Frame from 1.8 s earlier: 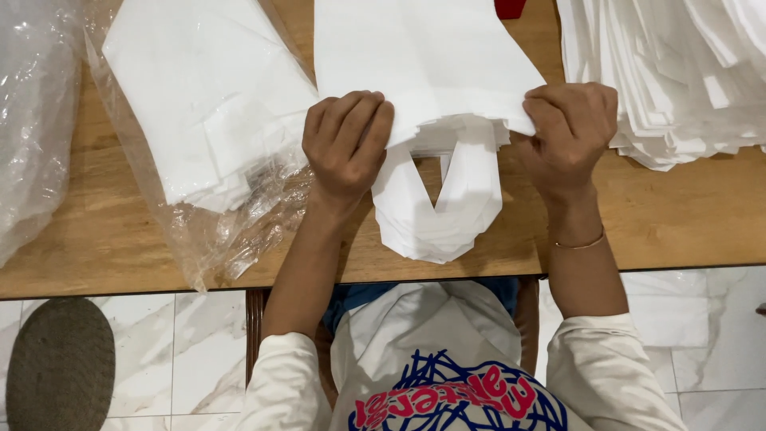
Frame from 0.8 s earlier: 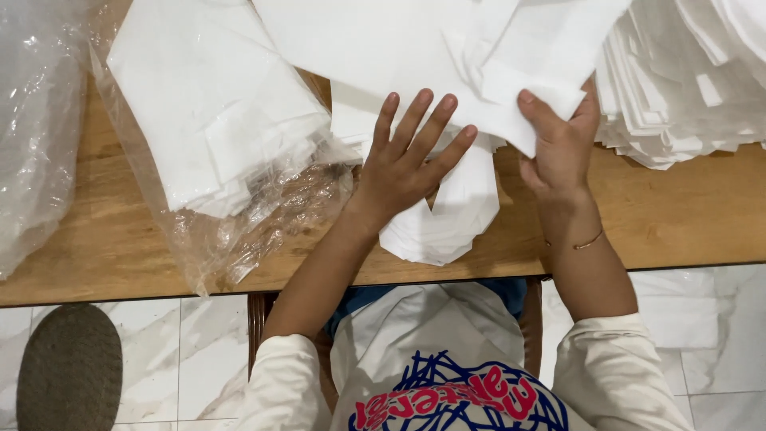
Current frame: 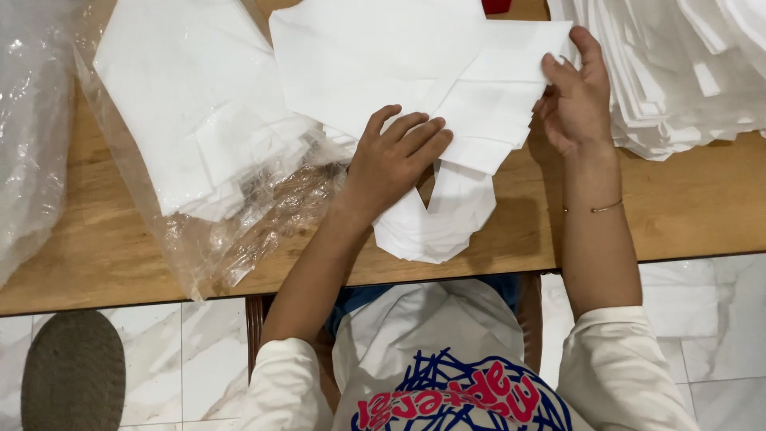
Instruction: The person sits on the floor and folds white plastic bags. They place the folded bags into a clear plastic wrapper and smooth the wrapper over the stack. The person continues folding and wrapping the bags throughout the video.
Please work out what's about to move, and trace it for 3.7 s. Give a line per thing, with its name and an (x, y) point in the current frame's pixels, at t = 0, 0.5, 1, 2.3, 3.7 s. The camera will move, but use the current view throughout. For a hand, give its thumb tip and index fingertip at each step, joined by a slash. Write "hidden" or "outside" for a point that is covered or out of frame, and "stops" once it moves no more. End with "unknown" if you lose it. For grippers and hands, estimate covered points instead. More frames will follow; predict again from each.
bunch of white handled bags: (413, 69) (389, 55) (383, 49) (385, 65) (298, 219)
left hand: (431, 133)/(445, 133) (455, 121)/(440, 104) (468, 69)/(460, 85) (303, 55)/(331, 49) (156, 105)/(179, 73)
right hand: (547, 54)/(574, 25) (514, 99)/(515, 72) (498, 115)/(488, 88) (440, 50)/(451, 55) (320, 226)/(278, 170)

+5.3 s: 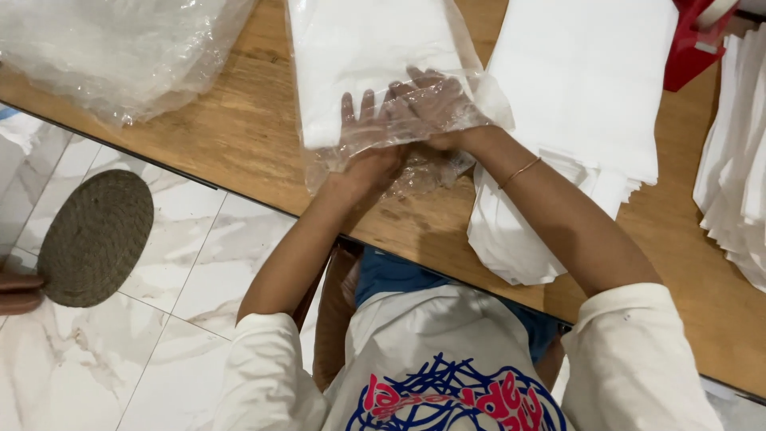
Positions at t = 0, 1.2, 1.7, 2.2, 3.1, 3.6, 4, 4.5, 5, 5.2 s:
bunch of white handled bags: (580, 78) (580, 78) (580, 78) (580, 78) (580, 78) (580, 78) (580, 78) (585, 92) (590, 93) (611, 83)
clear plastic wrapper holding white bags: (381, 90) (380, 88) (374, 91) (366, 94) (364, 96) (367, 83) stops
left hand: (410, 145)/(421, 114) (390, 123)/(353, 81) (373, 139)/(347, 99) (367, 136)/(318, 81) (366, 138)/(321, 88) (490, 221)/(491, 168) (538, 110)/(511, 71) (520, 110)/(503, 85) (518, 103)/(514, 85) (510, 118)/(529, 78)
right hand: (398, 112)/(389, 85) (447, 100)/(420, 79) (435, 123)/(413, 83) (392, 134)/(401, 80) (380, 144)/(400, 79) (553, 176)/(559, 131) (636, 152)/(648, 135) (636, 162)/(649, 140) (651, 170)/(666, 138) (687, 146)/(704, 136)

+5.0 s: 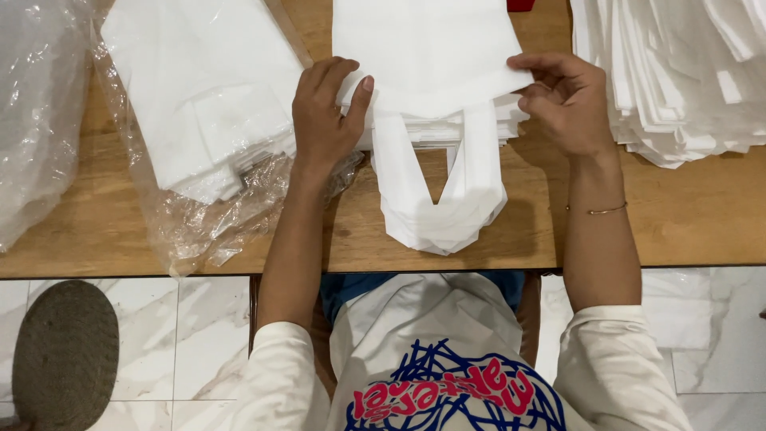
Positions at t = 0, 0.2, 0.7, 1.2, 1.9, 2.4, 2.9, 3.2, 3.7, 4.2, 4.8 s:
bunch of white handled bags: (425, 48) (434, 32) (437, 22) (440, 24) (433, 48) (484, 37) (442, 43) (433, 58) (413, 53) (417, 48) (454, 73)
left hand: (366, 83)/(357, 65) (364, 100)/(361, 55) (361, 82)/(368, 75) (371, 105)/(379, 99) (349, 110)/(377, 109) (448, 135)/(418, 130) (440, 106)/(474, 88) (435, 130)/(459, 124) (493, 107)/(488, 59) (488, 71)/(461, 46) (415, 61)/(380, 47)
right hand: (522, 97)/(520, 62) (540, 63)/(550, 48) (556, 58)/(558, 53) (520, 85)/(553, 63) (559, 106)/(539, 99) (543, 78)/(567, 87) (552, 58)/(541, 49) (555, 52)/(578, 29) (533, 98)/(526, 66) (535, 80)/(538, 74) (573, 67)/(591, 62)

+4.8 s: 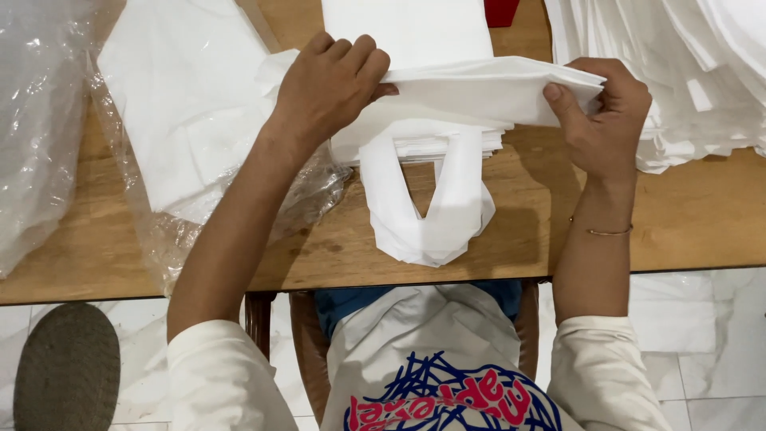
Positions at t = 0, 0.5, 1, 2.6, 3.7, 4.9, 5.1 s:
bunch of white handled bags: (437, 90) (420, 86) (370, 63) (226, 168) (193, 138) (212, 118) (198, 122)
clear plastic wrapper holding white bags: (197, 134) (197, 134) (197, 134) (175, 147) (230, 141) (243, 134) (233, 137)
left hand: (399, 80)/(364, 68) (399, 80)/(366, 60) (286, 30)/(304, 49) (148, 89)/(164, 55) (291, 207)/(277, 179) (259, 157)/(210, 136) (274, 175)/(232, 139)
right hand: (550, 82)/(566, 76) (466, 47)/(480, 81) (421, 70)/(432, 55) (221, 131)/(213, 125) (260, 143)/(259, 108) (267, 148)/(256, 112) (284, 163)/(256, 120)

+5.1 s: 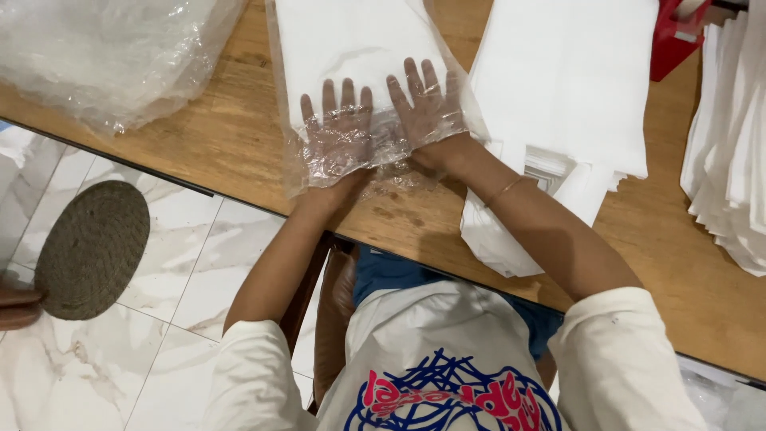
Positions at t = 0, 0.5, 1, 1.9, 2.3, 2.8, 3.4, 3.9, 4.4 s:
bunch of white handled bags: (361, 60) (378, 46) stops
bunch of white handled bags: (565, 72) (565, 72) (569, 89) (602, 58) (603, 68) (607, 69) (612, 41) (583, 61) (638, 77)
left hand: (383, 135)/(365, 88) (561, 203)/(581, 154) (526, 118)/(511, 86) (514, 117)/(532, 73) (509, 85)/(527, 78) (543, 126)/(537, 90) (567, 73)/(556, 51) (529, 94)/(534, 100) (571, 133)/(579, 112)
right hand: (396, 127)/(391, 79) (597, 117)/(603, 92) (631, 142)/(645, 123) (673, 148)/(704, 119) (640, 143)/(681, 125) (662, 134)/(683, 133) (681, 96)/(706, 102) (655, 141)/(649, 117) (694, 120)/(703, 121)

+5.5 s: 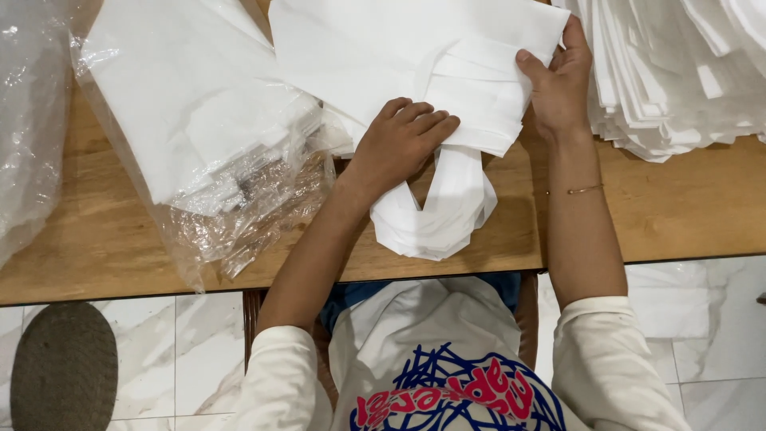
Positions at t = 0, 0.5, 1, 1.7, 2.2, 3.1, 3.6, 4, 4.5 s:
bunch of white handled bags: (416, 62) (394, 48) (384, 41) (452, 46) (411, 44) (377, 99) (340, 216) (269, 140) (223, 142)
clear plastic wrapper holding white bags: (203, 132) (203, 132) (203, 132) (203, 132) (203, 132) (219, 128) (216, 123) (213, 118) (209, 112)
left hand: (428, 130)/(451, 122) (474, 96)/(482, 43) (475, 59)/(464, 62) (374, 28)/(359, 15) (324, 14)/(338, 32) (235, 221)/(251, 171) unknown
right hand: (517, 56)/(537, 17) (513, 88)/(493, 66) (489, 79)/(488, 64) (583, 32)/(599, 28) (443, 67)/outside (361, 52)/(339, 18) (347, 200)/(333, 184) (238, 110)/(215, 84) (231, 86)/(235, 62)

